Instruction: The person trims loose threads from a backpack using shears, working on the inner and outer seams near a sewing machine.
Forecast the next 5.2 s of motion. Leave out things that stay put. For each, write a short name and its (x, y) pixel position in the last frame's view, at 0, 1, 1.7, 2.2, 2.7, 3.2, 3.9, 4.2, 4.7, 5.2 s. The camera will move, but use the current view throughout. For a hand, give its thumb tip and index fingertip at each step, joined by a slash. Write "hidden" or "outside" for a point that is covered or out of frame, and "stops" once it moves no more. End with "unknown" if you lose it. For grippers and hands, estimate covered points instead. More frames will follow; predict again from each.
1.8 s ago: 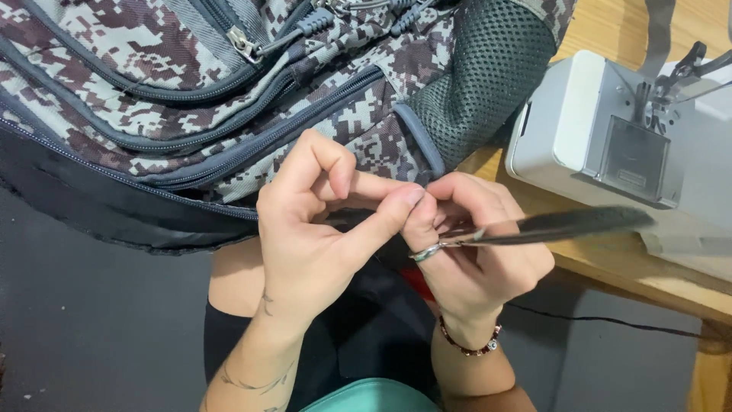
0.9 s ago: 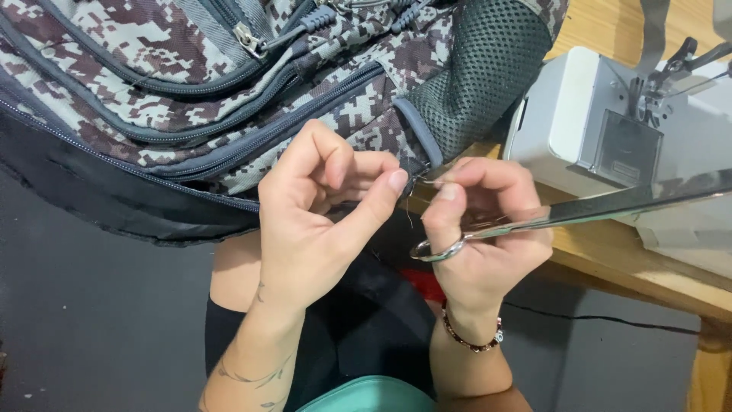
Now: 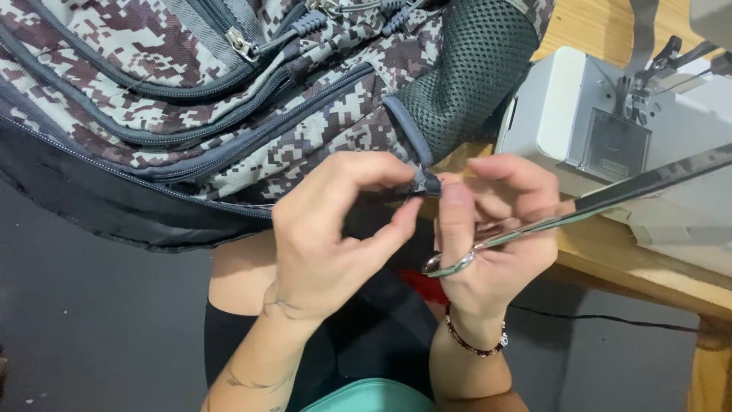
metal shears: (560, 213) (545, 201) (511, 192) (626, 230) (580, 215) (586, 183) (560, 199) (485, 214) (438, 255) (430, 220)
camouflage backpack: (234, 82) (230, 85) (223, 63) (216, 49) outside outside outside outside outside outside
left hand: (414, 192)/(406, 176) (411, 182)/(421, 162) (401, 206)/(383, 244) (377, 196)/(374, 232) (387, 161)/(412, 151) (389, 166)/(414, 162) (444, 164)/(451, 135) (396, 138)/(414, 119) (386, 130)/(391, 138) (380, 141)/(383, 142)
right hand: (456, 182)/(481, 168) (444, 196)/(475, 190) (414, 168)/(493, 173) (513, 191)/(569, 226) (479, 195)/(536, 174) (488, 152)/(525, 195) (437, 176)/(495, 214) (400, 258)/(453, 171) (467, 332)/(413, 290) (457, 286)/(393, 254)

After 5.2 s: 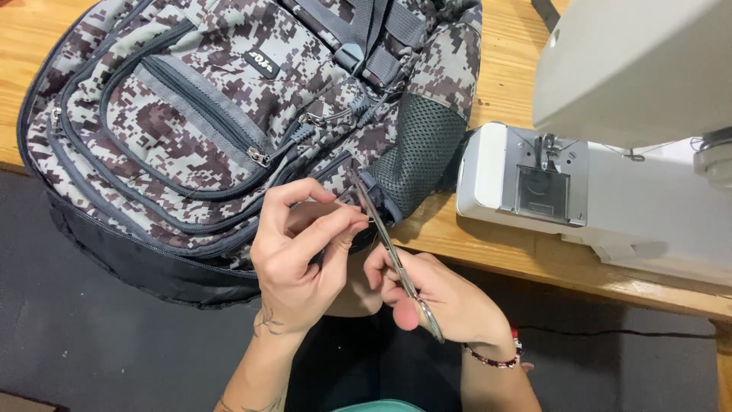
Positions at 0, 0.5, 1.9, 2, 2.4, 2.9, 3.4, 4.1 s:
metal shears: (397, 263) (436, 280) (383, 318) (386, 307) (413, 296) (397, 276) (395, 281) (453, 311)
camouflage backpack: (246, 128) (234, 134) (213, 181) (217, 183) (238, 169) (250, 154) (251, 157) (253, 162)
left hand: (353, 214)/(355, 214) (274, 274)/(288, 279) (338, 223)/(346, 219) (349, 232)/(354, 211) (358, 223)/(345, 198) (355, 218)/(317, 210) (358, 220)/(315, 215) (361, 223)/(315, 223)
right hand: (406, 309)/(381, 291) (413, 326)/(398, 306) (364, 384)/(349, 333) (371, 373)/(349, 325) (359, 308)/(397, 301) (366, 277)/(385, 294) (360, 283)/(391, 298) (390, 293)/(408, 293)

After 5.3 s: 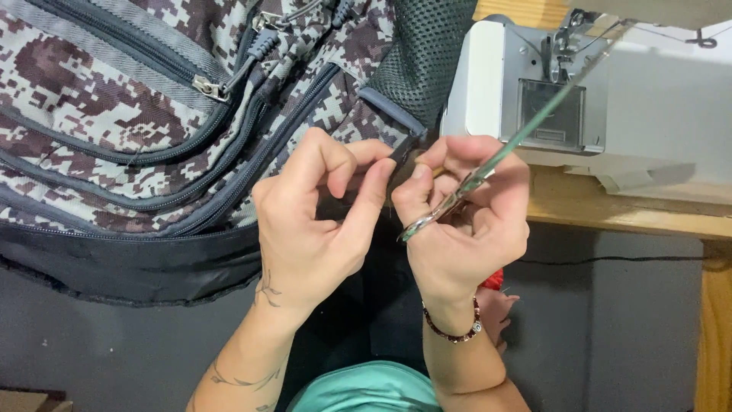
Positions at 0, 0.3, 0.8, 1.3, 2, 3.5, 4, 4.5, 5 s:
metal shears: (486, 169) (479, 150) (458, 139) (482, 140) (496, 164) (482, 224) (447, 255) (386, 309) (371, 304)
camouflage backpack: (200, 103) (203, 103) (202, 105) (201, 105) (197, 105) (148, 115) (186, 114) (196, 137) (205, 141)
left hand: (382, 163)/(335, 198) (386, 163)/(333, 205) (383, 170)/(343, 213) (389, 171)/(344, 196) (382, 170)/(338, 201) (316, 237)/(301, 232) (306, 209)/(314, 210) (291, 214)/(304, 219) (290, 217)/(302, 222)
right hand: (420, 166)/(457, 149) (415, 159)/(486, 132) (409, 165)/(480, 146) (408, 167)/(500, 147) (423, 175)/(492, 164) (395, 226)/(437, 211) (403, 314)/(398, 219) (360, 327)/(366, 347) (375, 350)/(364, 328)

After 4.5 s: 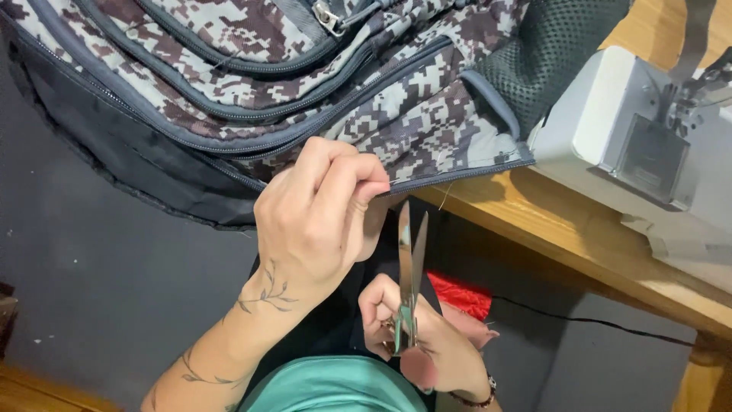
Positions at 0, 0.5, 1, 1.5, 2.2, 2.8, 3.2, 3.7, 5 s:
metal shears: (407, 300) (403, 289) (407, 285) (494, 276) (407, 285) (464, 233) (457, 223) (355, 315) (411, 293)
camouflage backpack: (297, 63) (300, 72) (305, 72) (294, 68) (294, 68) (289, 39) (296, 49) (289, 63) (268, 88)
short white thread: hidden hidden hidden hidden hidden (296, 215) (310, 214) (300, 208) (247, 264)
left hand: (371, 170)/(375, 181) (372, 172)/(371, 183) (370, 168)/(373, 180) (234, 253)/(257, 268) (45, 276)/(42, 283) (301, 243)/(283, 200) (290, 207)/(296, 215) (274, 206)/(280, 220) (227, 264)/(221, 260)
right hand: (377, 309)/(376, 331) (412, 332)/(378, 313) (406, 321)/(386, 319) (419, 258)/(416, 243) (342, 236)/(373, 189) (379, 223)/(381, 201) (374, 225)/(383, 205) (349, 394)/(334, 345) (375, 361)/(379, 337)

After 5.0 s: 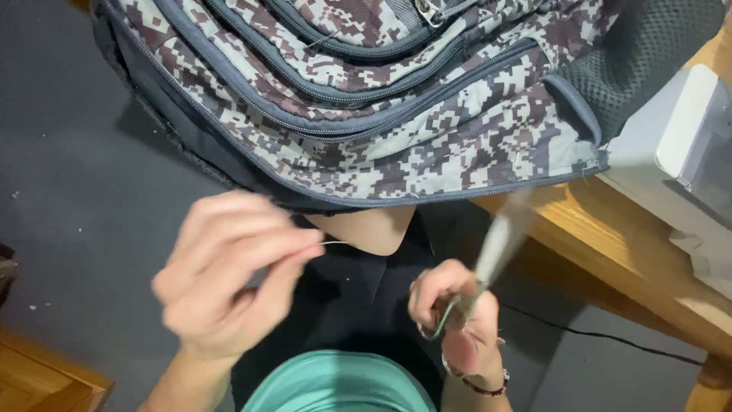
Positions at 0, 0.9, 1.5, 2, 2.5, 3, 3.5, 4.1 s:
metal shears: (480, 286) (542, 253) (576, 262) (609, 283) (601, 293) (596, 293) (611, 286) (698, 189)
camouflage backpack: (383, 69) (374, 77) (380, 79) (421, 85) (422, 62) (391, 55) (394, 58) (400, 37)
left hand: (316, 241)/(311, 236) (393, 208)/(356, 259) (412, 223)/(365, 254) (546, 236)/(535, 179) (534, 170)/(543, 159) (482, 165)/(529, 164) (262, 251)/(277, 267) (424, 285)/(416, 183)
right hand: (458, 349)/(434, 328) (423, 212)/(468, 219) (480, 231)/(502, 239) (538, 246)/(558, 258) (517, 260)/(538, 267) (513, 265)/(532, 273) (523, 248)/(544, 250) (615, 146)/(651, 156)

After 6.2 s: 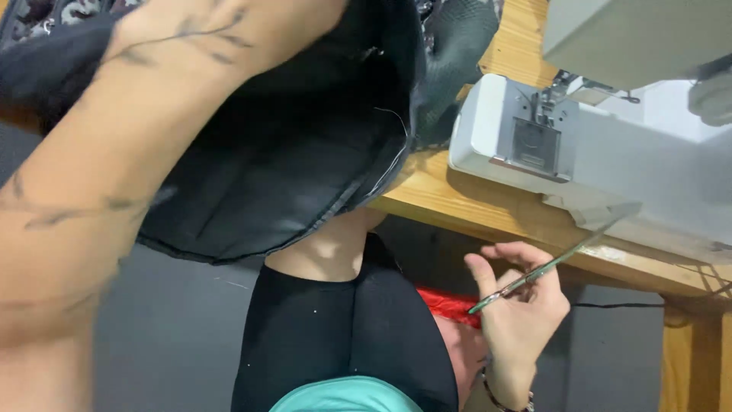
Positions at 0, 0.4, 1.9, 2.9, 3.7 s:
metal shears: (538, 272) hidden (476, 325) (400, 265) (450, 255)
camouflage backpack: (297, 103) (261, 104) (282, 86) (275, 105) (278, 113)
left hand: (270, 29)/(270, 28) (366, 38)/(349, 41) (358, 190)/(359, 191) (353, 211)/(352, 195) (364, 223)/(360, 204)
right hand: (475, 252)/(500, 252) (402, 309)/(408, 301) (470, 338)/(407, 366) (434, 292)/(377, 305) (427, 286)/(410, 276)

